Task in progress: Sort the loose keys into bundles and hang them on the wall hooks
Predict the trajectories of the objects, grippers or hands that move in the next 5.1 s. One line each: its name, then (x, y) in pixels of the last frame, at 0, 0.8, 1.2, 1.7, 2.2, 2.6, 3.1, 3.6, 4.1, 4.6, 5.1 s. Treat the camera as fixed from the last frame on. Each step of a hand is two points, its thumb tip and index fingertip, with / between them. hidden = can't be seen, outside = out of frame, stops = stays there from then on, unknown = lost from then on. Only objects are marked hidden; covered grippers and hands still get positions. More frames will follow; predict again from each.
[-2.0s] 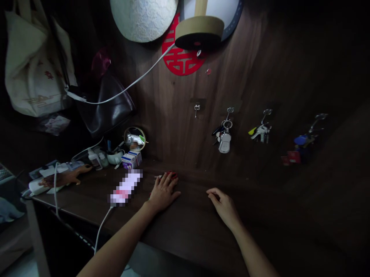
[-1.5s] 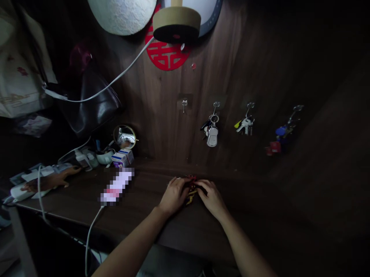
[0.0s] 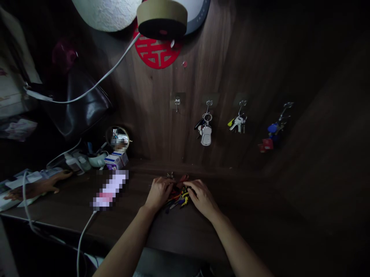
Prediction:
black strap keychain with metal ring: hidden (168, 175) (171, 175) (179, 179) (171, 163) (176, 125) (176, 120) stops
left hand: (172, 184)/(177, 183) (169, 176)/(169, 177) (173, 176)/(170, 179) (182, 184)/(183, 184) (175, 166)/(175, 166) (179, 126)/(179, 127) (178, 116)/(179, 120) (175, 133)/(174, 134) (170, 163)/(170, 164) (166, 182)/(172, 180) (170, 181)/(172, 182)
right hand: (190, 189)/(182, 185) (190, 189)/(183, 186) (186, 187)/(182, 181) (183, 185)/(182, 189) (190, 180)/(186, 183) (190, 179)/(187, 184) (190, 178)/(187, 183) (190, 178)/(188, 184) (189, 179)/(187, 183) (189, 179)/(186, 183) (185, 183)/(182, 185)

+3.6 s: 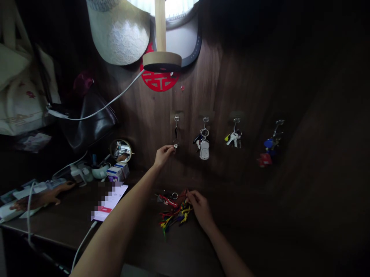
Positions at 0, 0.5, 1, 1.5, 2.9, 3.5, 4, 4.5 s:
keys on red cord loop: (168, 201) (168, 201) (168, 201) (169, 203) (161, 187) (164, 190) stops
left hand: (175, 147)/(174, 148) (169, 177)/(170, 177) (165, 196)/(171, 194) (169, 195)/(171, 196) (154, 181)/(166, 176) (166, 194)/(161, 176) stops
right hand: (188, 192)/(187, 199) (188, 193)/(185, 198) (187, 193)/(185, 198) (183, 197)/(181, 200) (170, 199)/(169, 195) (174, 195)/(174, 192) (171, 201)/(170, 192) (176, 194)/(175, 194)

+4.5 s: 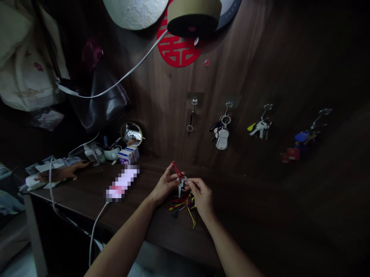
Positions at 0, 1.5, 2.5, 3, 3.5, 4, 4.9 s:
keys on red cord loop: (180, 178) (191, 122) stops
left hand: (181, 182)/(174, 163) (194, 116)/(194, 110) (187, 141)/(186, 135) (175, 165)/(176, 162) (185, 182)/(186, 179) (183, 179)/(183, 181) (183, 177)/(186, 171)
right hand: (189, 181)/(188, 182) (196, 178)/(193, 181) (194, 179)/(192, 182) (194, 178)/(192, 181) (196, 177)/(194, 181) (200, 176)/(197, 178) (192, 181)/(186, 175)

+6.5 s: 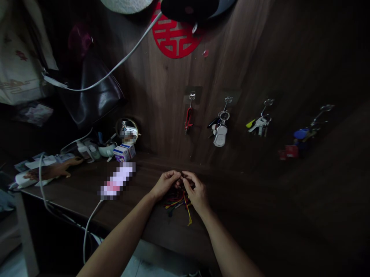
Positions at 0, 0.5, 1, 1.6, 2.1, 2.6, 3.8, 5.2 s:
multicolored braided tassel keychain: (179, 199) (180, 197) (180, 198) (181, 199) (180, 180) (188, 136) (189, 131) (192, 127)
left hand: (182, 174)/(181, 181) (181, 175)/(183, 173) (181, 176)/(183, 178) (184, 176)/(184, 177) (185, 138)/(184, 144) (192, 106)/(190, 110) (198, 95)/(197, 98) (182, 141)/(180, 144)
right hand: (185, 179)/(182, 174) (192, 175)/(191, 171) (188, 178)/(186, 177) (190, 176)/(188, 179) (195, 174)/(191, 174) stops

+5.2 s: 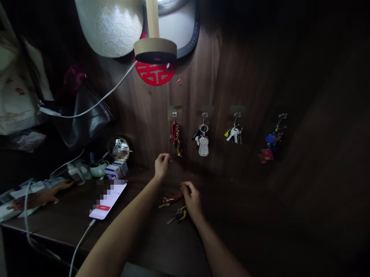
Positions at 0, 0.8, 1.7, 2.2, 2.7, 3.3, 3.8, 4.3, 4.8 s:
key on thin red string: (166, 200) (166, 200) (171, 192) (171, 190) (171, 188) (171, 188) (173, 185) (173, 180) (172, 136)
left hand: (169, 154)/(169, 157) (163, 189)/(167, 188) (168, 190)/(169, 191) (169, 187)/(168, 188) (165, 186)/(167, 179) (168, 187)/(168, 186) (171, 183)/(169, 184) (171, 171)/(171, 169) (172, 132)/(172, 129)
right hand: (183, 185)/(180, 186) (185, 184)/(183, 185) (177, 188)/(175, 189) (169, 193)/(169, 190) (174, 188)/(172, 190) (173, 188)/(172, 193) (176, 187)/(175, 191) stops

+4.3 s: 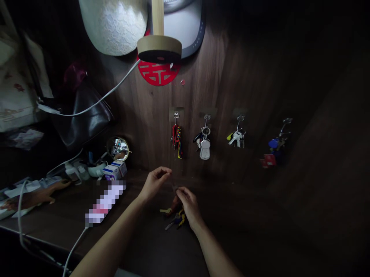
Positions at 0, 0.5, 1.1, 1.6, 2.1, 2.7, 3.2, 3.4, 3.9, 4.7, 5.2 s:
key on thin red string: (173, 183) (173, 138) (174, 132) (175, 137) (174, 141) stops
key with blue fob and yellow cord: (177, 221) (177, 221) (177, 221) (177, 221) (177, 221) (177, 221) (181, 215) (179, 212) (170, 198) (172, 203) (175, 206)
left hand: (171, 174)/(171, 172) (174, 134)/(173, 131) (176, 121)/(177, 118) (174, 128)/(176, 123) (170, 153)/(170, 148) (170, 190)/(171, 185) (183, 215)/(181, 210) (181, 212)/(181, 211) (170, 192)/(172, 197) (170, 192)/(180, 199) (168, 193)/(179, 202)
right hand: (177, 190)/(176, 194) (177, 189)/(175, 194) (177, 189)/(176, 193) (178, 190)/(176, 193) (182, 188)/(180, 190) (186, 185)/(185, 189) (187, 186)/(186, 188) (187, 185)/(186, 189) (184, 187)/(182, 186) (180, 190)/(179, 196) (182, 188)/(185, 198)

